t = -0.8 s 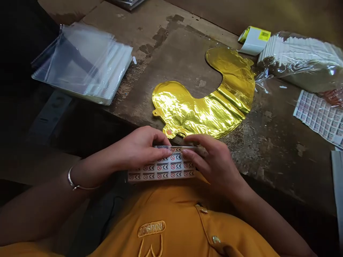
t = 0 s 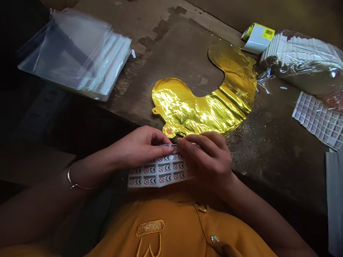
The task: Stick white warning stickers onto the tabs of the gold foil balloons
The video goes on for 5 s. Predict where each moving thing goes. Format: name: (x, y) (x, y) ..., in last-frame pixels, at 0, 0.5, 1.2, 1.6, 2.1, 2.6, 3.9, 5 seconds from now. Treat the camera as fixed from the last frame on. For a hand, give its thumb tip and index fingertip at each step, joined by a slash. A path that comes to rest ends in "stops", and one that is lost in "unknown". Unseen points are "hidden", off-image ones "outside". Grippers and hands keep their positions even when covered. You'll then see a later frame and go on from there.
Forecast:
white warning sticker sheet: (160, 170) (158, 171) (166, 171) (162, 171) (158, 171) (171, 150) (172, 147) (172, 144)
gold foil balloon: (196, 112) (196, 112) (196, 112) (196, 112) (196, 112) (196, 112) (196, 112) (194, 104)
left hand: (176, 150)/(171, 155) (178, 150)/(170, 154) (176, 153)/(173, 158) (178, 154)/(171, 158) (173, 156)/(170, 158) (163, 143)/(163, 146) (165, 142)/(167, 143) (162, 135)/(163, 138)
right hand: (184, 153)/(179, 144) (185, 157)/(178, 152) (181, 153)/(180, 147) (185, 155)/(179, 153) (186, 161)/(180, 158) (188, 120)/(188, 122) (176, 122)/(178, 126) (184, 113)/(190, 129)

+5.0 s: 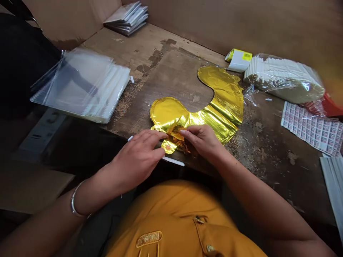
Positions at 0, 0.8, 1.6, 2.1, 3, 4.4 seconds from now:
white warning sticker sheet: (170, 161) (173, 166) (179, 167) (174, 176) (172, 184) (167, 180)
gold foil balloon: (188, 123) (191, 107) (224, 87) stops
left hand: (161, 153)/(161, 156) (165, 156)/(165, 159) (171, 161)/(169, 163) (170, 168)/(168, 166) (175, 170)/(173, 171) (171, 166)/(171, 166)
right hand: (179, 131)/(187, 144) (208, 114)/(205, 112) (217, 125)/(213, 119) (188, 169)/(191, 173) (183, 168)/(182, 161) (184, 176)/(176, 172)

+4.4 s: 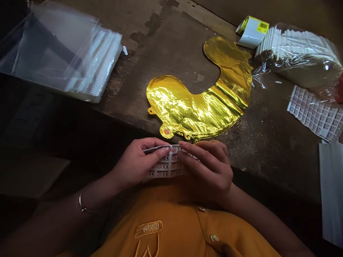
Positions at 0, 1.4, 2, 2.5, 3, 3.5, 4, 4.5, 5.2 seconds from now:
white warning sticker sheet: (168, 164) (168, 146) (167, 146) (168, 145) (168, 146) (168, 146) (175, 149) stops
gold foil balloon: (191, 109) (191, 109) (191, 109) (191, 109) (191, 109) (190, 107) (184, 102) (188, 104) (234, 63)
left hand: (172, 149)/(172, 150) (163, 145)/(165, 146) (164, 144)/(165, 145) (162, 144)/(165, 146) (162, 144)/(166, 146) (158, 143)/(164, 142) (172, 143)/(172, 143) (172, 141)/(171, 144) (171, 139)/(172, 143)
right hand: (186, 160)/(178, 155) (179, 121)/(179, 124) (177, 120)/(177, 125) (176, 121)/(176, 125) (184, 121)/(178, 115) (174, 130)/(168, 129) (177, 104)/(186, 120) (186, 125)/(181, 127) (225, 90)/(227, 91)

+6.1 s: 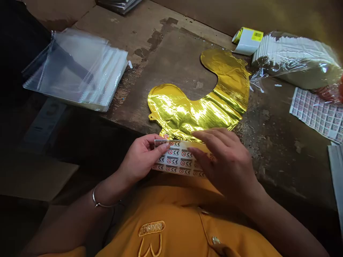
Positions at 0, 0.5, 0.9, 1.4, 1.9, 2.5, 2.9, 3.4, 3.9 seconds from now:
white warning sticker sheet: (177, 158) (172, 161) (171, 162) (170, 162) (175, 153) (173, 152) stops
left hand: (175, 145)/(170, 145) (176, 146)/(176, 151) (175, 146)/(175, 152) (174, 148)/(176, 150) (167, 149)/(172, 149) (166, 146)/(171, 145) stops
right hand: (191, 146)/(191, 136) (183, 147)/(180, 144) (182, 153)/(177, 148) (182, 154)/(176, 151) (185, 121)/(186, 125) (175, 125)/(175, 128) stops

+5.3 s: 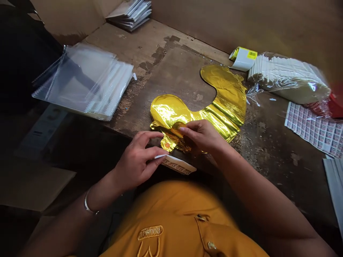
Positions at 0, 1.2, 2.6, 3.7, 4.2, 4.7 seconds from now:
gold foil balloon: (188, 122) (227, 84) stops
left hand: (163, 155)/(168, 154) (171, 154)/(174, 156) (178, 163)/(177, 161) (159, 157)/(167, 155) stops
right hand: (178, 128)/(187, 140) (227, 100)/(226, 96) (179, 156)/(181, 160) (176, 135)/(177, 139) (174, 137)/(174, 141) (174, 137)/(175, 141)

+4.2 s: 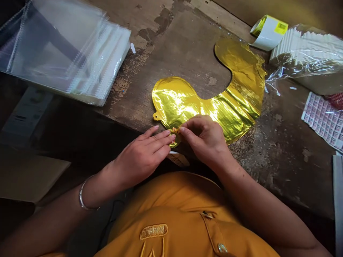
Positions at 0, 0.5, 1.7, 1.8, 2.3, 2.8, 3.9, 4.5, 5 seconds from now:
white warning sticker sheet: (178, 158) (178, 159) (178, 160) (181, 160) (189, 165) (190, 165) (192, 161) (218, 177) (222, 177)
gold foil balloon: (197, 108) (197, 108) (202, 113) (202, 111) (206, 109) (211, 108) (278, 57) (339, 77) (339, 77)
left hand: (165, 152)/(172, 150) (165, 151)/(171, 149) (162, 152)/(166, 154) (162, 153)/(166, 154) (180, 155)/(181, 156) (176, 153)/(178, 158) (176, 152)/(180, 156) (187, 164)/(178, 166) (184, 160)/(175, 161)
right hand: (181, 129)/(181, 133) (182, 128)/(182, 134) (182, 138)/(179, 139) (181, 135)/(183, 139) (192, 118)/(199, 132) (208, 121)/(204, 123) (263, 93)/(259, 86) (273, 184)/(263, 175) (273, 183)/(279, 165)

